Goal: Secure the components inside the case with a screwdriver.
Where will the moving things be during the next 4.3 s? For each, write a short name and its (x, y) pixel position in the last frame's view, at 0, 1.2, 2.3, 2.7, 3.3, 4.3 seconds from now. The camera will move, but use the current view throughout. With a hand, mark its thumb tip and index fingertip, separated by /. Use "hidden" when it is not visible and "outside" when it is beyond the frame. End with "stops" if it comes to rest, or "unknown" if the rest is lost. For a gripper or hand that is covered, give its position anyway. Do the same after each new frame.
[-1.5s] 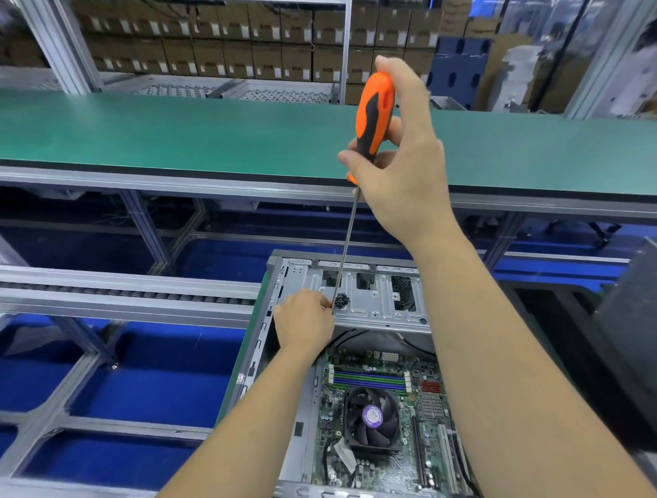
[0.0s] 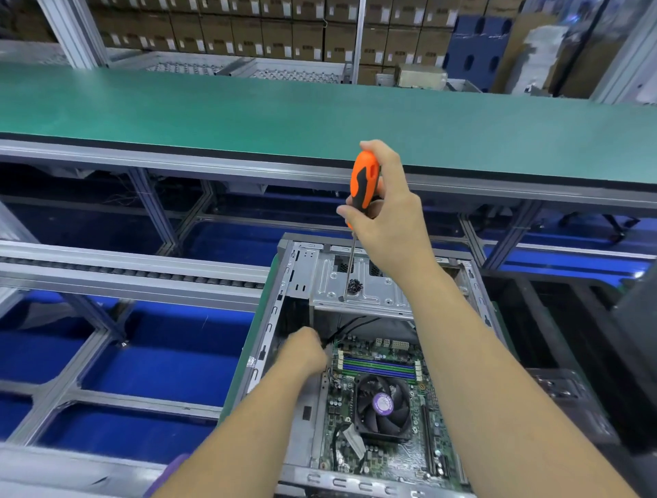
orange and black screwdriver: (359, 201) (355, 219) (349, 217) (347, 214) (352, 224) (347, 224)
left hand: (319, 352)/(322, 355) (322, 363)/(326, 357) (326, 345)/(337, 336) stops
right hand: (339, 207)/(362, 146) (338, 226)/(357, 173) (328, 221)/(347, 177) (331, 216)/(335, 172) (340, 205)/(343, 171) (342, 206)/(341, 172)

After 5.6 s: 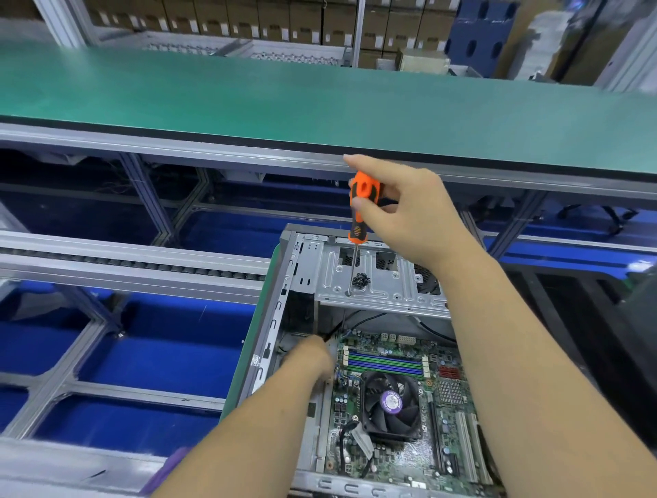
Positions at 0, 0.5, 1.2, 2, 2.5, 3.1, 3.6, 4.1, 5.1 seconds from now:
left hand: (321, 365)/(317, 363) (320, 384)/(322, 386) (322, 382)/(327, 384) (322, 351)/(323, 354) (333, 334)/(338, 322) (325, 345)/(331, 348) (323, 373)/(323, 371) (325, 372)/(325, 378) (326, 372)/(326, 379)

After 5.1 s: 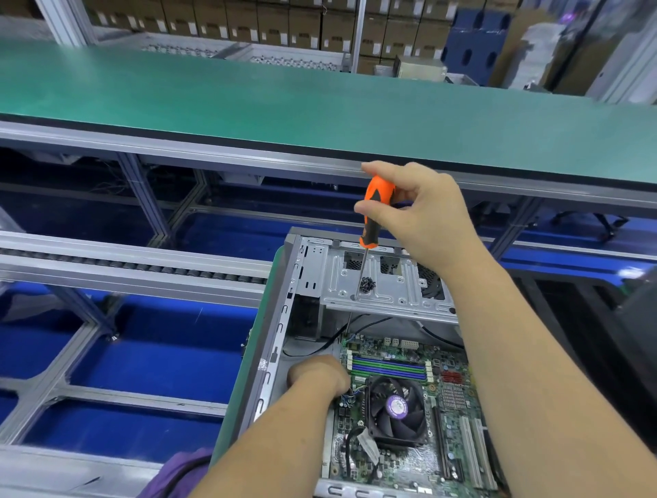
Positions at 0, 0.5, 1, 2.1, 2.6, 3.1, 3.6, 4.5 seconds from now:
left hand: (330, 377)/(329, 384) (332, 378)/(332, 379) (332, 377)/(330, 378) (332, 342)/(338, 341) (332, 342)/(340, 336) (331, 342)/(341, 336) (339, 338)/(342, 335) (338, 338)/(343, 335)
right hand: (360, 204)/(362, 167) (371, 219)/(366, 180) (371, 222)/(356, 176) (361, 219)/(359, 183) (365, 213)/(359, 176) (356, 229)/(357, 187) (375, 214)/(380, 167) (370, 212)/(375, 169)

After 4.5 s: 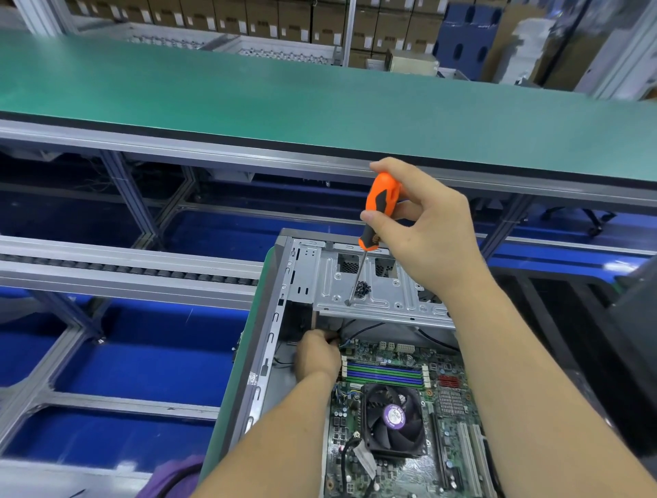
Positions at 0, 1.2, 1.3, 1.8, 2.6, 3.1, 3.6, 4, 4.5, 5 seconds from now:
right hand: (365, 215)/(370, 169) (355, 215)/(363, 177) (366, 216)/(367, 164) (360, 212)/(361, 170) (360, 213)/(358, 167) (350, 210)/(357, 164) (352, 214)/(349, 164) (354, 213)/(350, 164) (349, 214)/(348, 157) (353, 219)/(347, 154)

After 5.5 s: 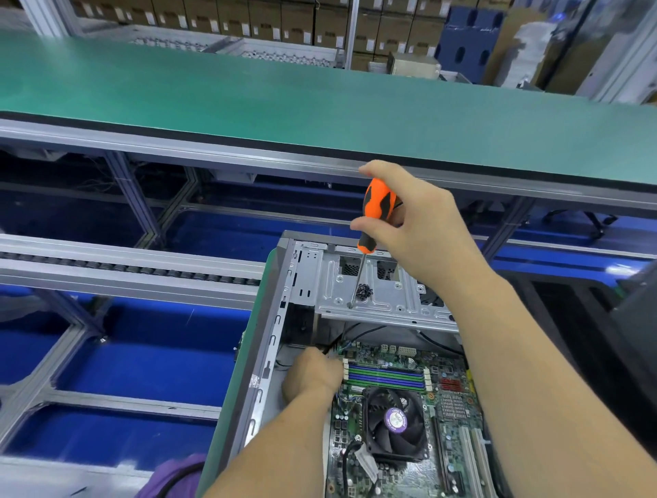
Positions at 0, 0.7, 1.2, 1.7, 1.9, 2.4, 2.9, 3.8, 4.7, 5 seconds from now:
left hand: (331, 358)/(327, 367) (324, 366)/(322, 369) stops

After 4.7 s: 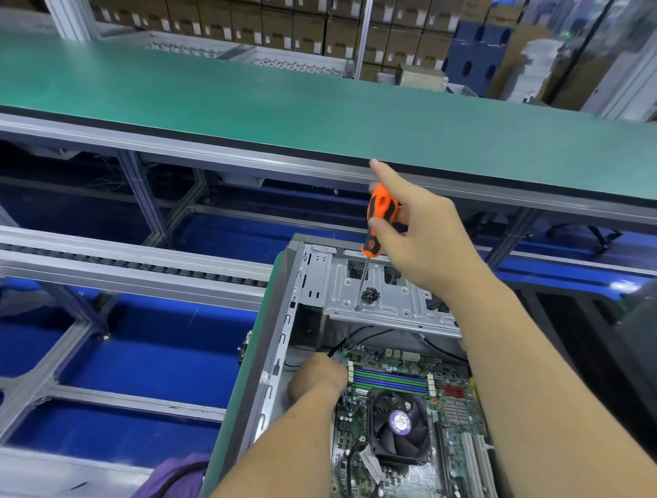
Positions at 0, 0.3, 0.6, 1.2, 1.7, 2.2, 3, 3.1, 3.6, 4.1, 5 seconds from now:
orange and black screwdriver: (374, 236) (373, 234) (371, 235) (385, 238) (377, 241) (383, 239) (380, 231) (392, 212) (504, 209) (485, 247) (395, 286)
left hand: (330, 371)/(329, 371) (332, 371)/(330, 374) (331, 356)/(332, 353) (303, 296)/(290, 288) (295, 292)/(292, 289) (299, 295)/(293, 292) (301, 298)/(293, 296) (300, 298)/(294, 297) (363, 285)/(366, 285) (368, 293)/(368, 310) (375, 298)/(380, 298)
right hand: (371, 221)/(371, 163) (369, 220)/(368, 164) (364, 219)/(361, 170) (380, 222)/(379, 176) (368, 223)/(371, 184) (375, 214)/(382, 175) (372, 239)/(376, 182) (384, 218)/(394, 147) (500, 197)/(561, 125) (484, 228)/(539, 180) (385, 308)/(398, 307)

